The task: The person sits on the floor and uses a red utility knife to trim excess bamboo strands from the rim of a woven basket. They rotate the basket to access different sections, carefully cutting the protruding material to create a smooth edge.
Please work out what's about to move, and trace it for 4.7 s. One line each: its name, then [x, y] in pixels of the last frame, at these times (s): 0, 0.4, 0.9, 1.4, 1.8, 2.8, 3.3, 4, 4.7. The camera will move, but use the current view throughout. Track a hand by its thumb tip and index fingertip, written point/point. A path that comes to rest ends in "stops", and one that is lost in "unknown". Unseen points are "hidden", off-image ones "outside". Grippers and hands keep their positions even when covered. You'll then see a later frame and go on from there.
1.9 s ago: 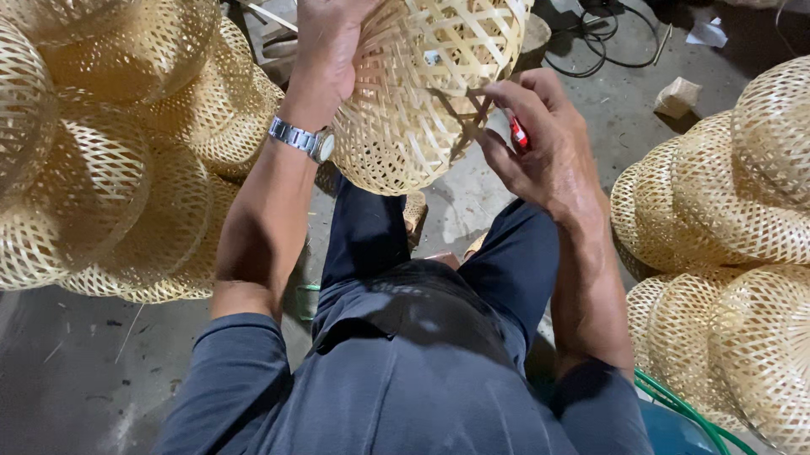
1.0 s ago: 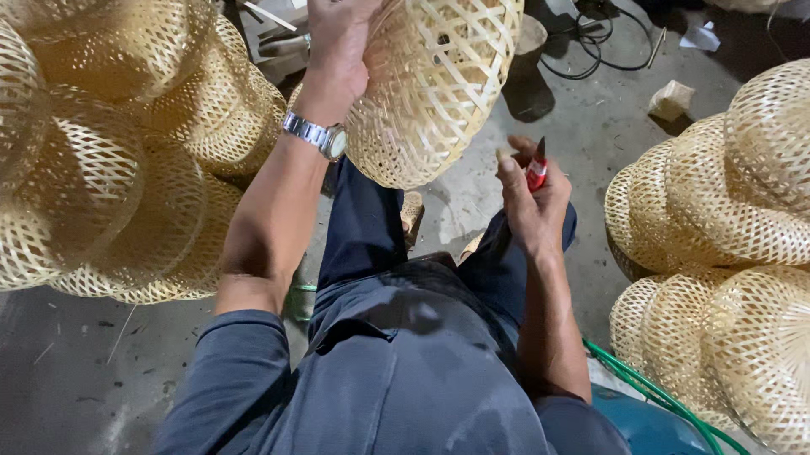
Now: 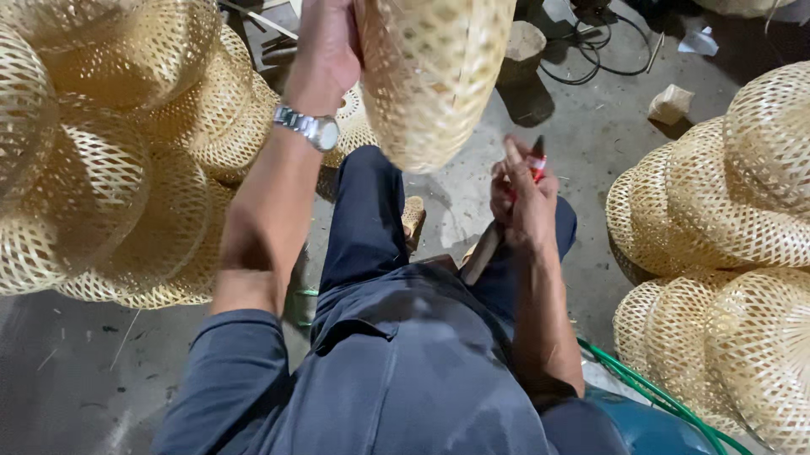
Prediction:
woven bamboo basket: [430, 73] [427, 67] [413, 62] [405, 60] [403, 86] hidden hidden [396, 59] [407, 49]
red utility knife: [516, 196] [469, 223] [519, 151] [496, 130] [497, 139] [486, 215] [474, 223] [515, 147] [548, 120]
right hand: [512, 155]/[507, 141] [469, 185]/[455, 184] [494, 123]/[498, 111] [454, 114]/[487, 74] [450, 140]/[473, 93] [485, 171]/[467, 177] [470, 184]/[456, 192] [485, 125]/[489, 114] [511, 83]/[537, 57]

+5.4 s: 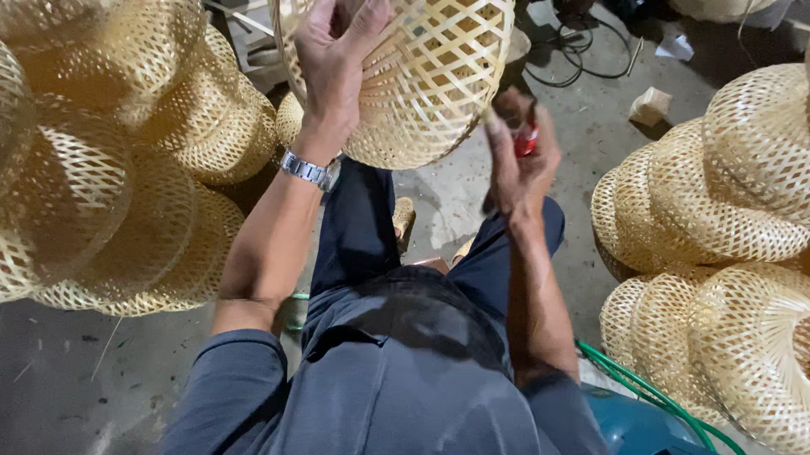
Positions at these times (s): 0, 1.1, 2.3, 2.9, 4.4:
woven bamboo basket: [402, 66] [402, 27] [395, 89] [374, 94] [360, 80]
red utility knife: [521, 145] [495, 152] [517, 172] [491, 127] [500, 138]
left hand: [377, 18]/[376, 12] [423, 61]/[373, 65] [349, 22]/[350, 28] [358, 39]/[360, 58] [396, 49]/[381, 22]
right hand: [486, 118]/[505, 91] [476, 143]/[490, 118] [484, 152]/[492, 138] [489, 131]/[496, 91] [472, 134]/[527, 71]

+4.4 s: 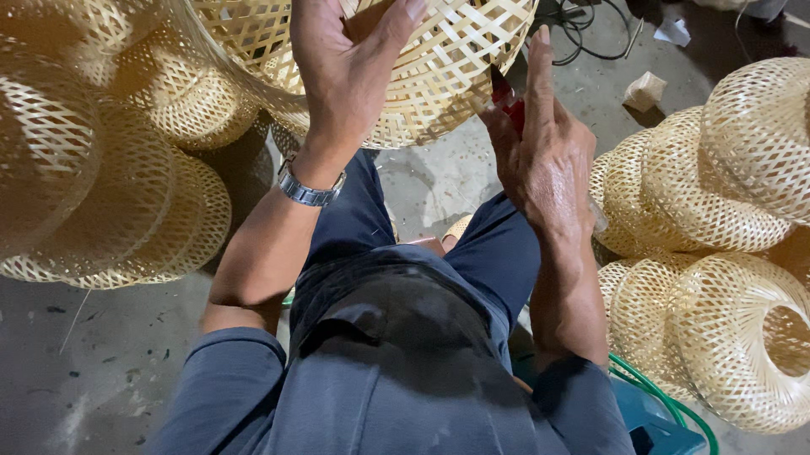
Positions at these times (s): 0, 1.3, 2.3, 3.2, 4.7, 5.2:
woven bamboo basket: [373, 44] [351, 22] [379, 41] [373, 43] [360, 51] [355, 52]
red utility knife: [514, 116] [489, 163] hidden [525, 99] hidden [498, 109]
left hand: [415, 11]/outside [398, 66]/[348, 30] [373, 23]/[340, 30] [383, 15]/outside outside unknown
right hand: [484, 111]/[550, 45] [532, 94]/[486, 97] [514, 109]/[506, 100] [493, 102]/[553, 19] [492, 67]/[500, 25] [473, 118]/[515, 36]

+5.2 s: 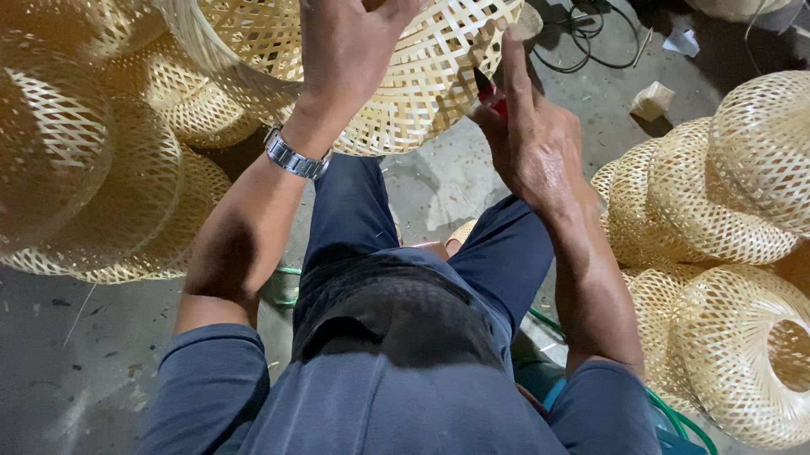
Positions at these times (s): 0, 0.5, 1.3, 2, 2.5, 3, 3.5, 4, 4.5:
woven bamboo basket: [359, 49] [354, 50] [353, 56] [342, 61] [343, 57] [378, 62] [390, 66] [381, 65] [373, 64]
red utility knife: [500, 107] [506, 117] [514, 130] [498, 113] [516, 120] [531, 126] [522, 114] [507, 136] [507, 126]
right hand: [475, 116]/[517, 34] [462, 105]/[470, 52] [506, 127]/[550, 73] [469, 117]/[482, 39] [424, 149]/[417, 111] [513, 121]/[528, 98] [487, 99]/[505, 77] [477, 113]/[492, 93] [466, 113]/[480, 81]

